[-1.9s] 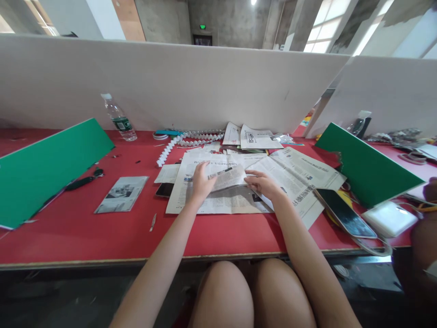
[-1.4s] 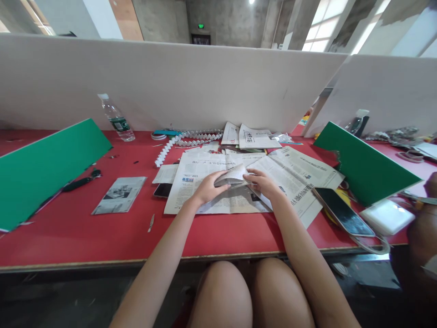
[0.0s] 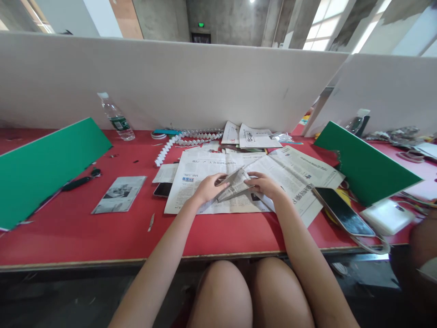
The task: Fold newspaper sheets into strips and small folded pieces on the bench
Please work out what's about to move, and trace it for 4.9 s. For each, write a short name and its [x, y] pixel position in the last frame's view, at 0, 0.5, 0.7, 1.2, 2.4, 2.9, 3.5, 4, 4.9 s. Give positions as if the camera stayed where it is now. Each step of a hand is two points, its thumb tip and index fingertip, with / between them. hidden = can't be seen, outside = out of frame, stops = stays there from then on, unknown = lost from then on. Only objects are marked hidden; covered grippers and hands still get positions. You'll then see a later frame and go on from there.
small folded newspaper piece: [233, 184] [233, 181] [232, 180] [229, 176] [238, 180] [240, 180] [244, 180] [239, 176] [236, 176]
left hand: [229, 184]/[231, 177] [234, 191]/[232, 178] [228, 179]/[228, 180] [211, 169]/[209, 178] [217, 175]/[221, 161] [237, 184]/[231, 161] [240, 181]/[239, 167] [233, 175]/[236, 170] [233, 178]/[234, 173]
right hand: [245, 181]/[245, 174] [241, 176]/[243, 176] [246, 169]/[244, 175] [244, 177]/[245, 172] [254, 166]/[253, 169] [255, 162]/[246, 164] [255, 164]/[242, 167] [248, 166]/[242, 164] [245, 167]/[242, 163]

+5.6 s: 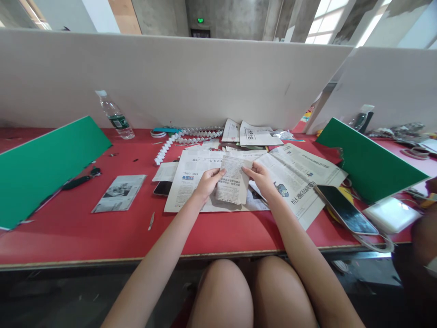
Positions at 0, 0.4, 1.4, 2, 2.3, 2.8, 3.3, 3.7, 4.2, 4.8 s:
small folded newspaper piece: [234, 179] [235, 191] [234, 204] [240, 190] [239, 190] [229, 204] [229, 204] [240, 191] [238, 190] [230, 190]
left hand: [227, 169]/[231, 171] [233, 177]/[235, 181] [239, 185]/[236, 194] [227, 181]/[224, 188] [227, 180]/[228, 182] [231, 185]/[233, 189] [229, 185]/[229, 189] [223, 182]/[224, 186] [229, 180]/[230, 184] [224, 175]/[227, 177]
right hand: [242, 167]/[241, 167] [249, 162]/[243, 165] [237, 181]/[235, 183] [247, 171]/[248, 175] [245, 171]/[245, 174] [232, 183]/[233, 186] [233, 181]/[233, 184] [247, 171]/[246, 174] [245, 171]/[245, 173] [240, 178]/[237, 179]

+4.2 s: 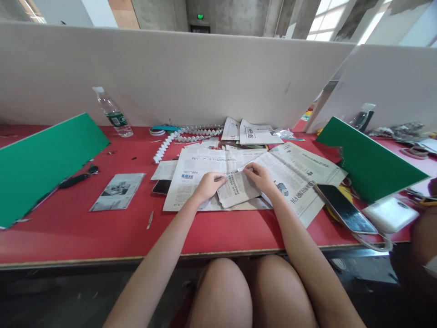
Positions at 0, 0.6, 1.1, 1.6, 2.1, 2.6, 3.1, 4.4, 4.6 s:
small folded newspaper piece: [238, 189] [230, 188] [227, 183] [223, 182] [231, 193] [239, 188] [234, 191] stops
left hand: [229, 179]/[229, 183] [224, 174]/[227, 176] [218, 169]/[220, 171] [215, 169]/[217, 170] [226, 179]/[229, 179] [221, 177]/[221, 184] [228, 178]/[231, 179] [227, 176]/[228, 181] [229, 179]/[228, 184]
right hand: [245, 170]/[244, 172] [239, 177]/[236, 177] [246, 168]/[241, 169] [250, 172]/[248, 174] [237, 179]/[236, 181] [245, 173]/[242, 174] [238, 177]/[235, 178] [239, 176]/[236, 178] [236, 179]/[233, 180]

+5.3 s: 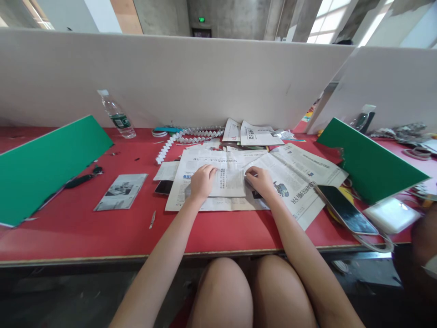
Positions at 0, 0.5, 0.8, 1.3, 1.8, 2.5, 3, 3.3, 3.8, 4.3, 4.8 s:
small folded newspaper piece: [227, 182] [230, 187] [232, 186] [231, 178] [226, 172] [227, 172] [225, 173] [225, 170] [219, 170] [216, 167] [225, 164]
left hand: [215, 169]/[218, 172] [224, 174]/[227, 175] [220, 174]/[222, 176] [217, 169]/[217, 167] [210, 169]/[210, 164] [216, 169]/[220, 168] [218, 168]/[221, 167] [218, 167]/[220, 166] [226, 172]/[224, 166] [224, 171]/[221, 168] [229, 175]/[227, 170]
right hand: [249, 175]/[246, 177] [240, 176]/[236, 176] [243, 174]/[238, 174] [248, 169]/[245, 170] [245, 171]/[242, 166] [239, 178]/[235, 171] [235, 184]/[232, 172] [235, 184]/[231, 171] [234, 186]/[230, 168] [232, 183]/[229, 180] [230, 183]/[230, 182]

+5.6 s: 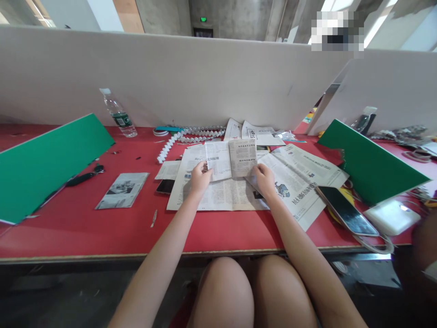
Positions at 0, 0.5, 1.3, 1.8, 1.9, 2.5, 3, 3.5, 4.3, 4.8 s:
small folded newspaper piece: [231, 159] [228, 161] [229, 162] [229, 159] [229, 159] [233, 183] [234, 191] stops
right hand: [255, 167]/[255, 173] [248, 168]/[249, 175] [234, 183]/[241, 184] [250, 166]/[257, 172] [251, 166]/[259, 172] [251, 173]/[254, 165] [248, 176]/[247, 170] [248, 177]/[248, 174] [250, 180]/[251, 176] [250, 185]/[254, 176]

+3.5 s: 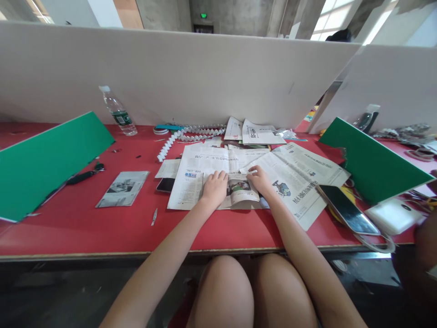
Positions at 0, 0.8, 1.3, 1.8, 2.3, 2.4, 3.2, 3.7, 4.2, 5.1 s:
small folded newspaper piece: [234, 190] [234, 190] [234, 192] [236, 189] [248, 192] [259, 193] [217, 191] [228, 171] [231, 168] [231, 168]
left hand: [224, 182]/[227, 177] [223, 183]/[227, 177] [222, 184]/[228, 175] [221, 184]/[228, 175] [222, 185]/[228, 175] [222, 185]/[227, 175] [209, 173]/[200, 176] [223, 165]/[222, 164] [223, 162]/[224, 159] [223, 166]/[225, 162]
right hand: [248, 176]/[248, 172] [250, 179]/[252, 174] [250, 184]/[254, 174] [251, 188]/[256, 176] [260, 196]/[268, 184] [264, 196]/[273, 185] [225, 189]/[228, 178] [235, 174]/[238, 167] [237, 171]/[237, 164] [240, 170]/[237, 169]

